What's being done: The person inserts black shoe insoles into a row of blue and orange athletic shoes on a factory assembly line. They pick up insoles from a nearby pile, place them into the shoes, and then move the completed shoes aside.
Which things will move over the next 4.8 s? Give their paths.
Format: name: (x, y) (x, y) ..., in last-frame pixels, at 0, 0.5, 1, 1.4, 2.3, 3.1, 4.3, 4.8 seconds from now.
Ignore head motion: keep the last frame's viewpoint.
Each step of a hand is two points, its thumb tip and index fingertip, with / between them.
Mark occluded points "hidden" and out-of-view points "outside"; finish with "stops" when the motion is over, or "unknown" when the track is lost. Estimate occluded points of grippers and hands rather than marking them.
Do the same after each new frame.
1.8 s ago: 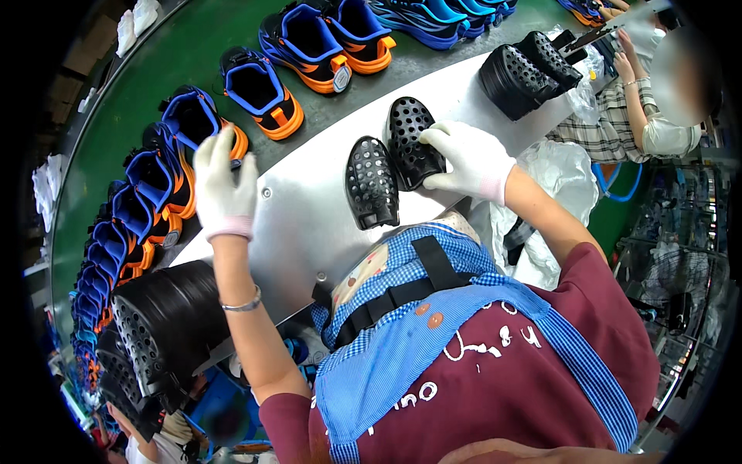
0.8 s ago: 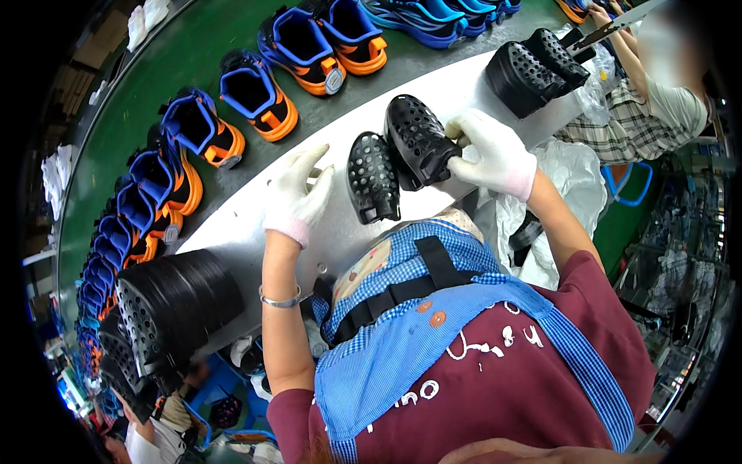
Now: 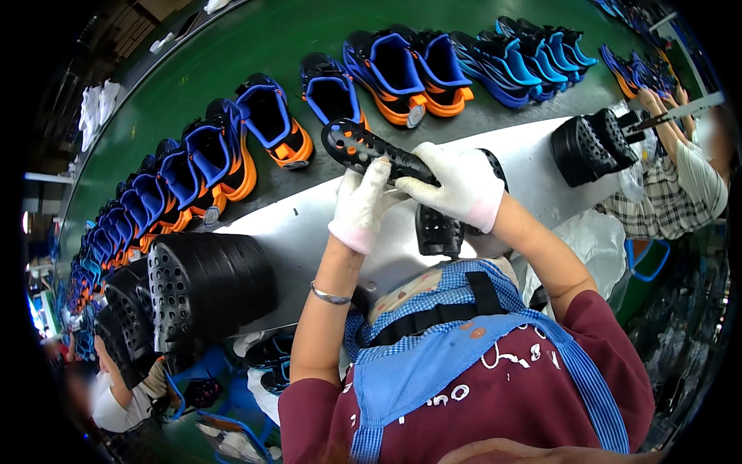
black perforated shoe insert: (373, 152) (349, 96) hidden hidden hidden hidden hidden hidden
blue and orange athletic shoe: (330, 90) (332, 90) (323, 89) (326, 83) (227, 139) stops
pair of blue and orange shoes: (408, 72) (408, 72) (408, 72) (408, 72) (430, 36) (463, 56) (435, 52) (435, 52)
black and turquoise athletic shoe: hidden hidden hidden hidden (293, 386) (261, 380) (365, 111) (365, 111)
black and turquoise athletic shoe: hidden hidden hidden hidden (285, 362) (324, 388) (359, 70) (359, 70)
black perforated shoe insert: (591, 144) (591, 144) (591, 144) (591, 144) hidden hidden (576, 131) (444, 112)
left hand: (381, 160)/(384, 150) (356, 132)/(354, 119) (369, 135)/(360, 133) (375, 130)/(357, 136) (325, 369)/(310, 365) (261, 439)/(252, 429) (325, 78)/(307, 50) (347, 52)/(349, 41)
right hand: (405, 185)/(422, 167) (372, 93)/(400, 81) (337, 103)/(332, 98) (329, 98)/(337, 93) (444, 36)/(454, 33) (481, 47)/(492, 43) (596, 164)/(598, 145) (491, 165)/(497, 122)

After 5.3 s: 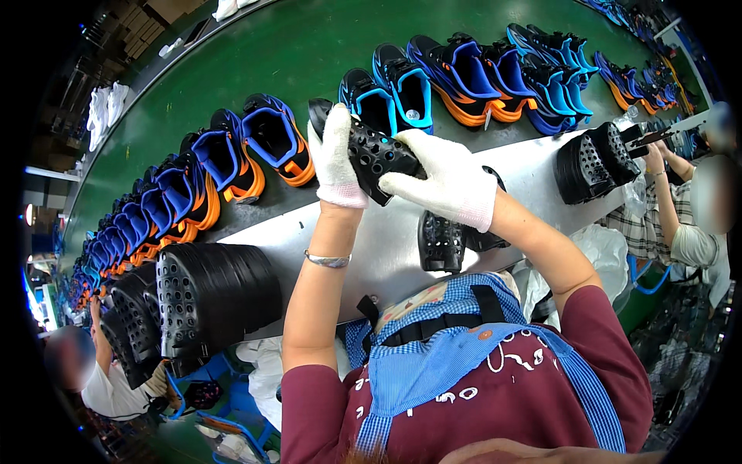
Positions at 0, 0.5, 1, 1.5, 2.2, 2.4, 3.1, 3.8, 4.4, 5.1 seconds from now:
black and turquoise athletic shoe: (366, 102) (374, 119) (358, 113) (355, 119) (345, 115) (340, 121) (310, 132) (299, 136) stops
black and turquoise athletic shoe: (405, 88) (405, 88) (405, 88) (405, 88) (405, 88) (405, 88) (405, 88) (405, 88) (405, 88) (370, 95)
black perforated shoe insert: (369, 153) (404, 129) hidden hidden hidden hidden hidden hidden hidden hidden
black perforated shoe insert: (617, 151) (617, 151) (617, 151) (617, 151) (617, 151) (617, 151) (616, 154) (524, 164) (411, 143) (383, 94)
left hand: (337, 110)/(344, 110) (364, 88)/(361, 77) (354, 122)/(348, 124) (397, 164)/(384, 159) (391, 160)/(373, 161) (376, 155)/(358, 158) (337, 152)/(330, 122) (481, 162)/(472, 125) (401, 131)/(405, 131) (400, 133)/(393, 123)
right hand: (387, 183)/(398, 153) (425, 134)/(440, 125) (378, 132)/(374, 124) (371, 130)/(367, 125) (362, 123)/(361, 118) (403, 134)/(410, 125) (624, 179)/(627, 163) (552, 199)/(554, 163) (431, 166)/(451, 160) (401, 77)/(417, 76)

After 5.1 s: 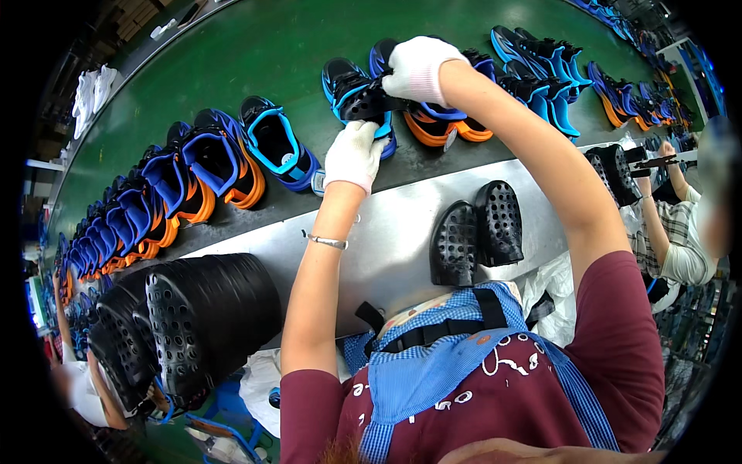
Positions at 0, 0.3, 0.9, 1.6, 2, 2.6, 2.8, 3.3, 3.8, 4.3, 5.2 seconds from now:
pair of blue and orange shoes: (446, 110) (446, 110) (446, 110) (425, 72) (449, 58) (481, 78) (465, 76) stops
black and turquoise athletic shoe: (352, 100) (347, 102) (340, 96) (280, 165) stops
black and turquoise athletic shoe: hidden hidden hidden (298, 441) (306, 416) (269, 402) (290, 226) (344, 107) (333, 122) (333, 122) (328, 127)
black and turquoise athletic shoe: hidden hidden hidden (284, 423) (297, 398) (304, 382) (361, 195) (369, 85) stops
black perforated shoe insert: (598, 174) (598, 174) (598, 174) (598, 174) (598, 174) (598, 174) (598, 174) (592, 180) (593, 178) (462, 205) (368, 137)
left hand: (384, 142)/(377, 130) (389, 141)/(381, 131) (391, 142)/(375, 143) (332, 294)/(321, 280) (330, 399)/(308, 403) outside/(248, 452) (246, 328)/(238, 300) (379, 136)/(368, 106) (351, 188)/(349, 164) (423, 153)/(461, 151) (321, 102)/(313, 75)
right hand: (389, 81)/(407, 78) (378, 98)/(385, 95) (356, 108)/(356, 105) (400, 113)/(395, 98) (435, 98)/(430, 86) (438, 121)/(432, 110) (464, 134)/(457, 119) (610, 206)/(611, 185) (604, 209)/(609, 191) (509, 259)/(514, 222) (387, 145)/(406, 135)

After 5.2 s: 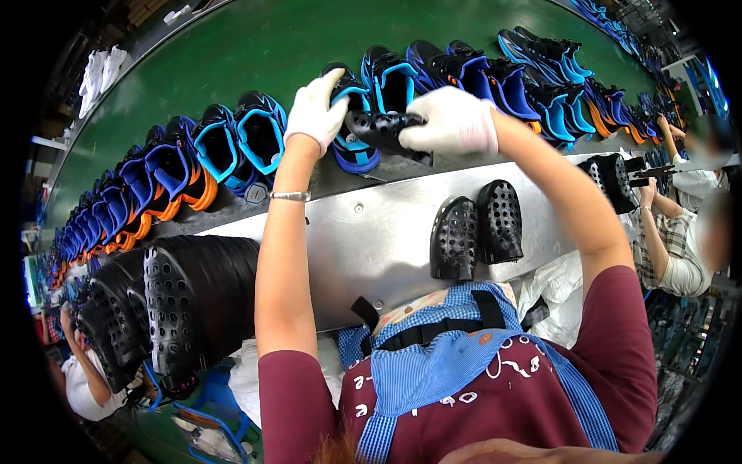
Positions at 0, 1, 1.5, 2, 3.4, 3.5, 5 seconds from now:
black and turquoise athletic shoe: (349, 121) (327, 114) (328, 117) (319, 114) (275, 137) stops
black and turquoise athletic shoe: (390, 81) (390, 81) (390, 81) (390, 81) (390, 81) (390, 81) (343, 94)
black perforated shoe insert: (618, 181) (618, 181) hidden hidden (482, 174) (456, 179) hidden
left hand: (344, 96)/(338, 71) (375, 162)/(359, 159) (372, 160)/(361, 158) (355, 158)/(337, 151) (450, 169)/(440, 131) (448, 168)/(442, 132) (386, 138)/(373, 134)
right hand: (407, 138)/(424, 132) (351, 125)/(345, 121) (352, 113)/(350, 112) (400, 141)/(401, 131) (530, 210)/(540, 176) (512, 214)/(519, 180) (368, 106)/(362, 102)

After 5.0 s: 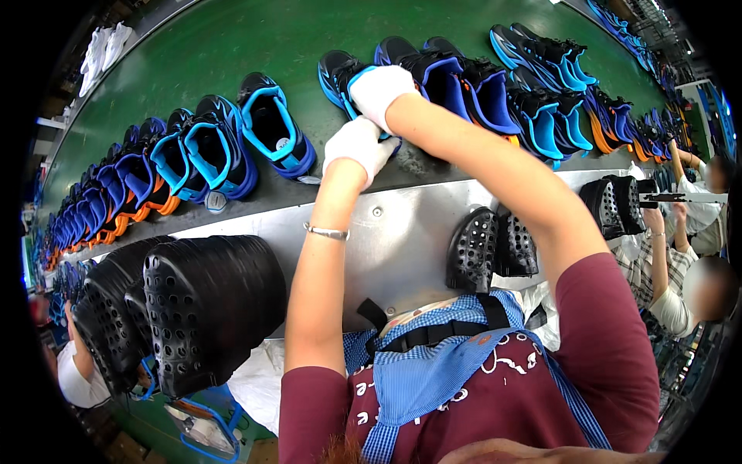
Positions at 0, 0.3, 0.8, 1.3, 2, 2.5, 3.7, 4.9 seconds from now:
black and turquoise athletic shoe: (349, 88) (337, 97) (340, 109) (302, 145) stops
stack of black perforated inserts: hidden hidden hidden hidden hidden hidden (262, 435) (525, 246)
small stack of black perforated inserts: hidden hidden hidden hidden hidden hidden (223, 386) (408, 276)
left hand: (394, 140)/(380, 133) (388, 147)/(377, 145) (371, 198)/(357, 169) (284, 336)/(283, 328) (311, 362)/(305, 364) (296, 346)/(292, 357) outside/(239, 442) (368, 302)/(385, 264)
right hand: (376, 104)/(370, 99) (370, 103)/(371, 100) (357, 93)/(365, 81) (400, 326)/(392, 311) (398, 321)/(398, 312) (396, 325)/(395, 317) (367, 398)/(335, 378) (539, 201)/(512, 201)

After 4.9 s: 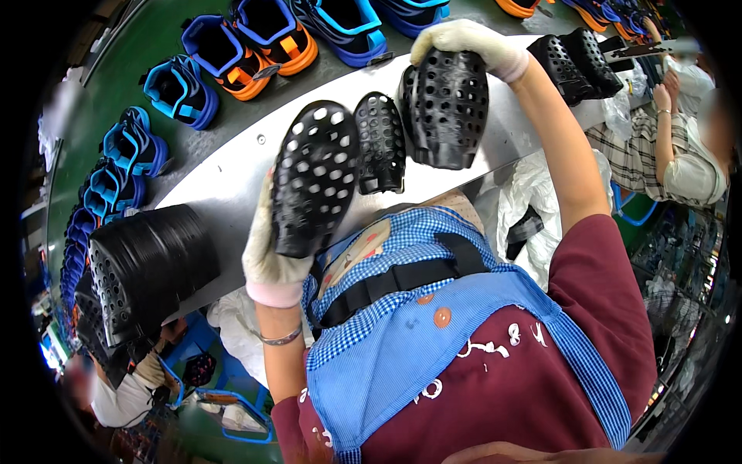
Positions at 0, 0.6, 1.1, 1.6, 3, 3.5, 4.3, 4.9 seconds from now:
pair of blue and orange shoes: (249, 42) (249, 42) (249, 42) (249, 42) (251, 27) (301, 18) stops
small stack of black perforated inserts: (314, 176) (458, 101) (455, 94) (456, 86) stops
white woven sack: (241, 331) (241, 331) (241, 331) (241, 331) (241, 331) (241, 331) (273, 349) (281, 334)
left hand: (266, 211)/(283, 168) (418, 110)/(431, 81) (318, 203)/(313, 173) (297, 124)/(290, 93) (323, 36)/(302, 37) (296, 191)/(282, 170) (324, 315)/(333, 309) (255, 329)/(253, 330)
right hand: (442, 46)/(422, 65) (491, 33)/(472, 11) (459, 47)/(459, 26) outside (538, 56)/(535, 48) (415, 144)/(398, 131) (304, 305)/(289, 310) (318, 298)/(316, 296)

